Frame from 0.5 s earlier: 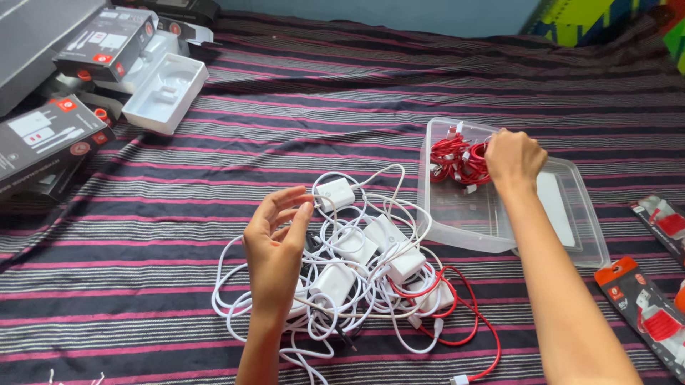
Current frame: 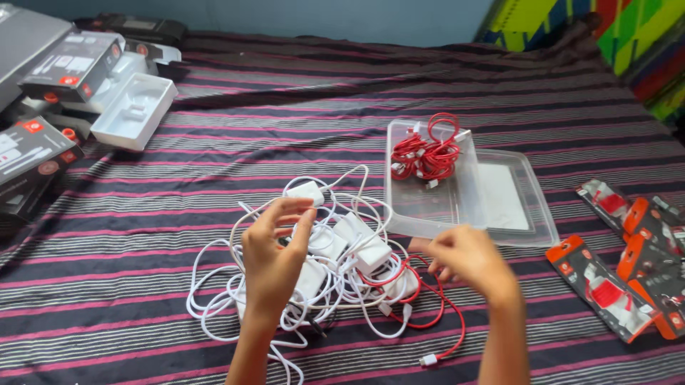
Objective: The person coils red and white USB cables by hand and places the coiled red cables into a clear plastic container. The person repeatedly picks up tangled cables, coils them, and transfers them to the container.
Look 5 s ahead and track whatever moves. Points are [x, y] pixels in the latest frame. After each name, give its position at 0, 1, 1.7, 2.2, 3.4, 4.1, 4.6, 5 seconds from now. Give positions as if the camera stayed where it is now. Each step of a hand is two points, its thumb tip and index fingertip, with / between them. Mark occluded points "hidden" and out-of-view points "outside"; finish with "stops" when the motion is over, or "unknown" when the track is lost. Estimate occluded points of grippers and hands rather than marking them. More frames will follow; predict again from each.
loose red USB cable: [437, 305] [412, 204] [393, 208] [370, 219] [388, 218] [383, 244] [344, 268] [364, 277]
left hand: [314, 212]/[313, 202] [294, 214]/[299, 196] [371, 258]/[370, 207] [231, 195]/[243, 162] [381, 244]/[373, 219] [203, 194]/[231, 187] [293, 200]/[311, 208] [363, 237]/[373, 247]
right hand: [419, 244]/[429, 258] [515, 202]/[504, 193] [375, 241]/[365, 239] [502, 189]/[470, 175] [360, 261]/[356, 262] [531, 211]/[516, 226] [512, 208]/[493, 196] [377, 242]/[376, 207]

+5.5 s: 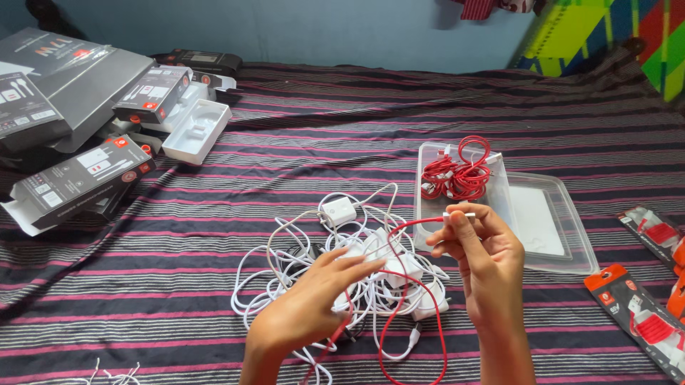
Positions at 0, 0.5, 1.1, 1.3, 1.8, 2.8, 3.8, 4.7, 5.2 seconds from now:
loose red USB cable: [405, 278] [357, 300] [368, 299] [369, 299] [360, 299] [412, 280] [385, 283] [383, 229] [384, 295]
left hand: [351, 306]/[385, 251] [358, 223]/[379, 222] [381, 236]/[403, 245] [385, 244]/[406, 244] [372, 229]/[378, 209] [393, 254]/[398, 244] [377, 236]/[393, 246] [298, 209]/[304, 184] [337, 215]/[349, 195]
right hand: [458, 216]/[450, 210] [378, 266]/[370, 262] [408, 237]/[389, 204] [406, 237]/[390, 205] [373, 269]/[377, 264] [416, 260]/[415, 252] [393, 239]/[388, 217] [366, 248]/[363, 225] [363, 272]/[354, 253]

